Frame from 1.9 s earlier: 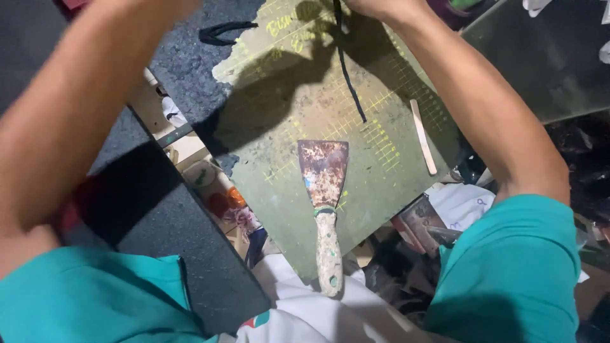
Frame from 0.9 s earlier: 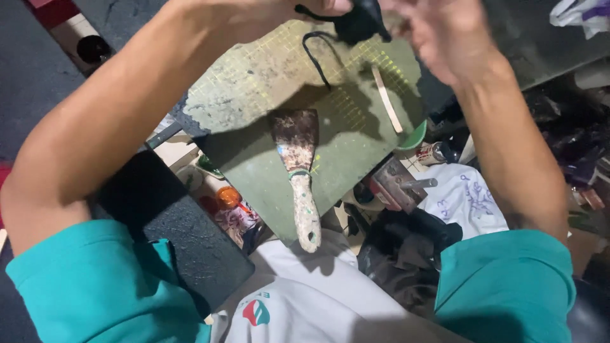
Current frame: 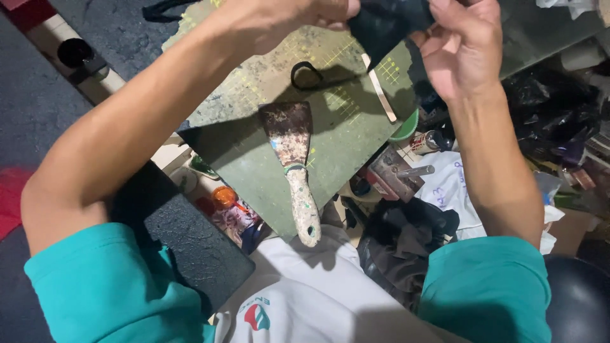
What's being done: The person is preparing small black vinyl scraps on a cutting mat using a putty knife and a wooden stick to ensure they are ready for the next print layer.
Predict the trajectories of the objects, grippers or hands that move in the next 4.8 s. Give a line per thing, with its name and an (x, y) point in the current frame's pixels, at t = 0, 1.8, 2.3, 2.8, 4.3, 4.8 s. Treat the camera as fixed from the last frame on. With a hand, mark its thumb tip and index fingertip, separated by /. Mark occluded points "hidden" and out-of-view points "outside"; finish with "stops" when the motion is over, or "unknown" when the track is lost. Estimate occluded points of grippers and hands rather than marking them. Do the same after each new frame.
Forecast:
black cloth scrap with straps: (386, 23) (380, 52) (422, 18) (308, 2) hidden hidden
left hand: (352, 9)/(343, 8) outside/(342, 5) unknown
right hand: (428, 6)/outside (411, 29)/(406, 21) unknown

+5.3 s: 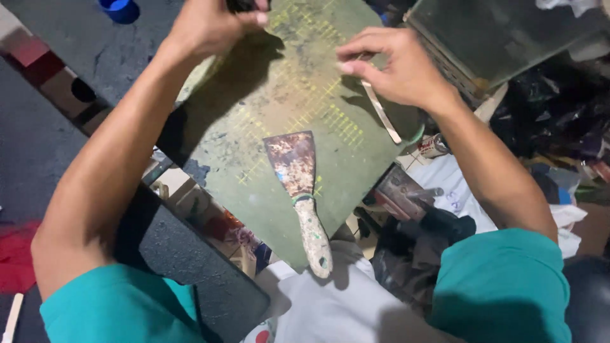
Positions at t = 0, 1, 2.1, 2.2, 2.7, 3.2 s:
small wad of black vinyl scraps: (243, 6) (315, 128) (310, 140) (310, 140) (314, 140) (318, 144)
left hand: (275, 19)/(270, 15) (323, 141)/(339, 118) (324, 149)/(322, 130) (325, 151)/(323, 133) (321, 143)/(330, 130) (329, 155)/(340, 136)
right hand: (341, 62)/(338, 53) (313, 166)/(313, 150) (313, 165)/(319, 137) (313, 165)/(319, 139) (317, 165)/(327, 148) (323, 163)/(326, 161)

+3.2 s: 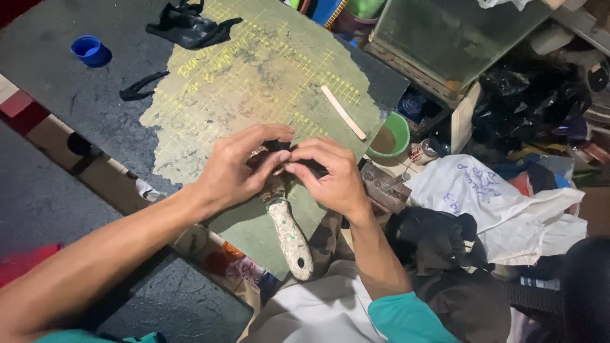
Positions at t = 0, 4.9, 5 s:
right hand: (285, 165)/(287, 162) (298, 170)/(312, 124) (285, 162)/(288, 124)

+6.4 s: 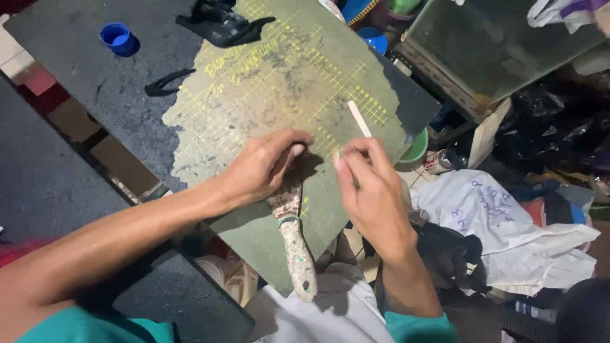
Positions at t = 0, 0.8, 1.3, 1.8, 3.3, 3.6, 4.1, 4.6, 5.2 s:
small wad of black vinyl scraps: (299, 150) hidden hidden hidden hidden hidden (342, 120) stops
left hand: (301, 149)/(316, 140) (347, 87)/(363, 87) (356, 133)/(371, 121) (361, 126)/(379, 117) (378, 131)/(375, 112) (377, 105)/(372, 97) (376, 38)/(375, 19) (352, 57)/(368, 33) (370, 45)/(373, 42)
right hand: (344, 157)/(344, 169) (362, 106)/(358, 95) (363, 51)/(373, 49) (355, 44)/(369, 49) (371, 37)/(370, 48) (359, 43)/(366, 46) (376, 51)/(377, 55) (365, 54)/(375, 49) (383, 42)/(378, 47)

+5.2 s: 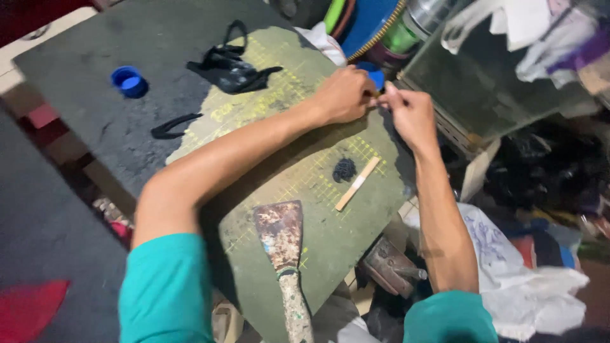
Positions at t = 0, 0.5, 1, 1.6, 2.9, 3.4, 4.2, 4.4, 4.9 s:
small wad of black vinyl scraps: (344, 171) (344, 171) (344, 171) (344, 171) hidden hidden hidden (335, 201) (303, 183)
left hand: (374, 97)/(376, 93) (374, 96)/(372, 97) (370, 88)/(372, 94) (377, 94)/(378, 98) (369, 181)/(373, 148) (359, 194)/(381, 163) (359, 213)/(355, 198) (344, 216)/(346, 202) (317, 188)/(326, 172)
right hand: (386, 95)/(381, 99) (379, 102)/(381, 99) (384, 97)/(389, 113) (373, 104)/(382, 105) (394, 116)/(400, 120) (388, 119)/(402, 107) (383, 129)/(398, 123) (391, 123)/(399, 127) (334, 177)/(358, 176)

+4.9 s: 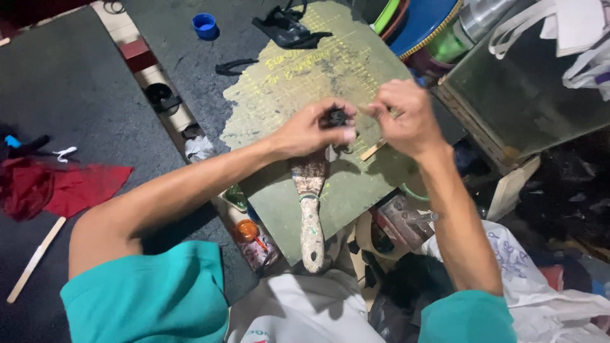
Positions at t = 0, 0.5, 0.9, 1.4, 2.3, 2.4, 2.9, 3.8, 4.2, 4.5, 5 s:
small wad of black vinyl scraps: (335, 118) (338, 125) (341, 130) hidden hidden hidden hidden (338, 191) (338, 180) (341, 175) hidden
left hand: (346, 121)/(356, 113) (347, 114)/(364, 112) (347, 129)/(369, 121) (349, 130)/(366, 120) (352, 206)/(337, 182) (353, 193)/(349, 181) (351, 179)/(336, 181) (350, 197)/(332, 190) (350, 186)/(339, 185) (353, 187)/(365, 181) (355, 184)/(379, 169)
right hand: (363, 111)/(384, 120) (347, 125)/(353, 119) (340, 145)/(371, 119) (399, 111)/(389, 98) (405, 118)/(390, 101) (410, 114)/(392, 100) (389, 109)/(377, 112) (367, 124)/(374, 118) stops

